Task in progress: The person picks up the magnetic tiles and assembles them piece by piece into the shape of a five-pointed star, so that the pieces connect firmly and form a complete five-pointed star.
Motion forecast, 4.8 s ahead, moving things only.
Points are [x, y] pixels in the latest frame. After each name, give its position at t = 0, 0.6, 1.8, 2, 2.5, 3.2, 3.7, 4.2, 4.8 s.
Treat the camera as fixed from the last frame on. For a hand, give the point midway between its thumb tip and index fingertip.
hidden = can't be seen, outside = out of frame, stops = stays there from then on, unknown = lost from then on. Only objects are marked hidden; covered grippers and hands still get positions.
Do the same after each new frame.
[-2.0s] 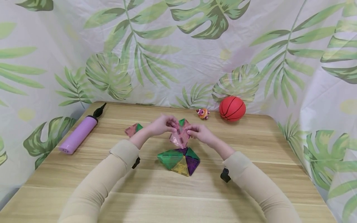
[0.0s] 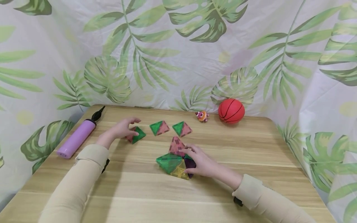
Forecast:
pink magnetic tile pair: [177, 146] [176, 146] [173, 149] [173, 149] [169, 155] stops
green and pink magnetic tile pair: [136, 134] [136, 134] [134, 135] [138, 132] [154, 130] [177, 133] [181, 138] [180, 141] [179, 143]
left hand: [134, 126] [133, 131] [133, 124] [138, 121] [153, 118] [174, 122] [171, 129] [170, 132] [163, 126]
right hand: [175, 160] [176, 159] [181, 157] [181, 157] [180, 156] [180, 131] [182, 133] [179, 139] [179, 139]

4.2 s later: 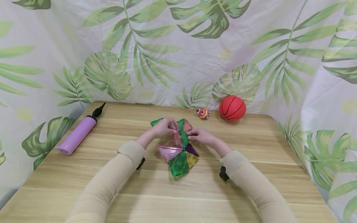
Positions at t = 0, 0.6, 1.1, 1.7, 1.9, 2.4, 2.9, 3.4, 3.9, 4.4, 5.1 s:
left hand: [171, 129] [164, 123] [156, 121] [153, 124] [151, 125] [154, 127] [160, 156] [161, 155] [161, 152] [164, 149] [163, 149]
right hand: [180, 136] [180, 136] [174, 149] [175, 156] [177, 158] [183, 154] [189, 159] [188, 159] [187, 158] [185, 158] [183, 168]

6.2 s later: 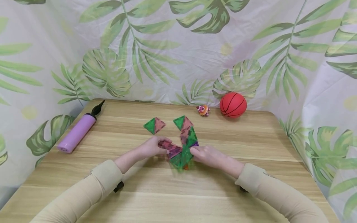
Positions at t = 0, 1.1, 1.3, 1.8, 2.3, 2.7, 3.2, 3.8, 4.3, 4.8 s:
pink magnetic tile pair: [172, 149] [175, 147] [174, 144] [173, 139] [172, 138] [172, 138] [175, 133] stops
green and pink magnetic tile pair: [189, 137] [190, 137] [191, 137] [192, 136] [193, 137] [193, 139] stops
left hand: [164, 147] [167, 160] [165, 157] [167, 150] [167, 147] [163, 145] [163, 140] [164, 140] [160, 140] [158, 140]
right hand: [186, 155] [185, 154] [183, 155] [184, 150] [191, 133] [191, 134] [188, 137] [191, 137] stops

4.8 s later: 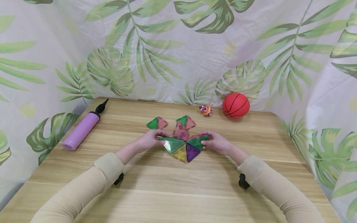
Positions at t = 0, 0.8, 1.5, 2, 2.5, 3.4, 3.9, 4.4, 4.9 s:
pink magnetic tile pair: [180, 132] [179, 135] [177, 137] [175, 146] [173, 151] [177, 156] [180, 157] [182, 159] [182, 160]
green and pink magnetic tile pair: [198, 140] [197, 141] [195, 140] [185, 135] [180, 135] [172, 141] [170, 146] [168, 150] [168, 151]
left hand: [161, 139] [162, 145] [169, 133] [162, 143] [166, 136] [161, 140] [158, 146] [152, 123] [154, 123]
right hand: [193, 139] [191, 138] [194, 135] [198, 138] [196, 140] [188, 144] [189, 150] [189, 147] [191, 148]

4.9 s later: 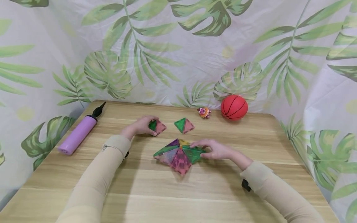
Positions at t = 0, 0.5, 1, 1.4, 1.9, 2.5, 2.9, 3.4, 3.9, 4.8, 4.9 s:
multicolored magnetic tile assembly: [181, 154] [181, 154] [181, 154] [181, 154] [181, 154] [181, 154] [180, 154] [183, 154] [188, 156] stops
pink magnetic tile pair: [181, 162] [181, 162] [181, 162] [181, 162] [181, 162] [181, 162] [181, 163] [186, 163] [196, 164] stops
green and pink magnetic tile pair: [166, 154] [166, 154] [166, 154] [166, 154] [166, 154] [166, 154] [166, 157] [169, 159] [178, 163] stops
green and pink magnetic tile pair: [157, 127] [155, 131] [163, 129] [171, 132] [169, 137] [169, 141] [169, 142] [170, 146] [175, 149] stops
green and pink magnetic tile pair: [184, 125] [184, 125] [184, 125] [184, 125] [184, 125] [184, 125] [183, 126] [198, 131] [199, 132] [188, 132] [187, 132]
left hand: [152, 126] [150, 127] [160, 120] [163, 122] [157, 128] [157, 133] [157, 134] [157, 138] [159, 143] [172, 125] [175, 125]
right hand: [189, 150] [188, 148] [179, 130] [173, 124] [169, 130] [170, 133] [179, 128] [193, 134] [191, 131] [181, 130] [180, 132]

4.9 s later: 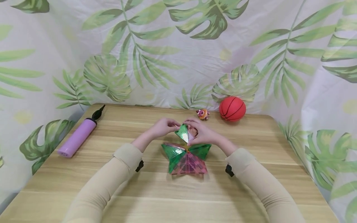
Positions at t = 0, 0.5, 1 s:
left hand: [174, 127] [174, 127] [173, 134]
right hand: [179, 133] [184, 125] [183, 133]

